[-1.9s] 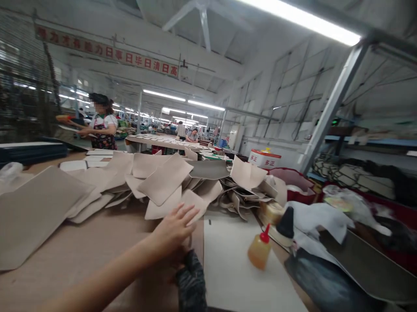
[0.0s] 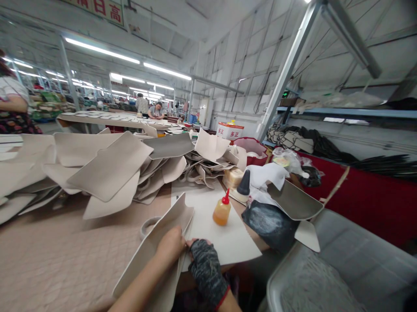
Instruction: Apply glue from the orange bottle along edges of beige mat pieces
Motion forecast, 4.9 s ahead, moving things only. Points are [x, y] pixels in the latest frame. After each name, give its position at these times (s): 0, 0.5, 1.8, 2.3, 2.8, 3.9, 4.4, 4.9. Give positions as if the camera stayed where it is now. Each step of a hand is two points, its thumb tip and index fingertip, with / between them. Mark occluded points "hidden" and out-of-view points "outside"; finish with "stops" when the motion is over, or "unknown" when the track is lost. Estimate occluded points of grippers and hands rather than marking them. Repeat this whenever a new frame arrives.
left hand: [179, 238]/[181, 238] [180, 232]/[183, 234] [181, 232]/[188, 230] stops
right hand: [198, 250]/[189, 243] [217, 213]/[224, 205] [235, 213]/[236, 209] [231, 208]/[228, 207] [226, 211]/[226, 210] [236, 209]/[228, 209] [227, 209]/[226, 207] [221, 201]/[222, 197]

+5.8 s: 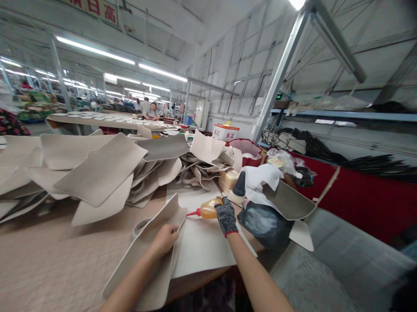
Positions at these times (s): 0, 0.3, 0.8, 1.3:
orange glue bottle with red nozzle: [209, 210] [209, 210] [209, 216] [208, 226]
right hand: [218, 202]/[217, 198] [217, 202]/[217, 198] [217, 207]/[216, 202] [217, 216]/[216, 210]

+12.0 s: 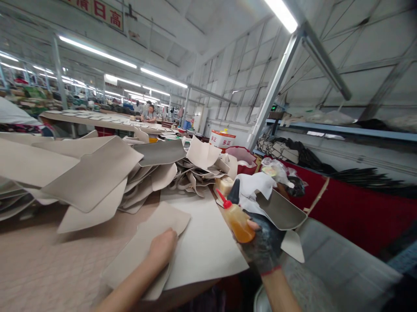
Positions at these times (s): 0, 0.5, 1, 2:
orange glue bottle with red nozzle: hidden hidden [216, 227] [211, 219]

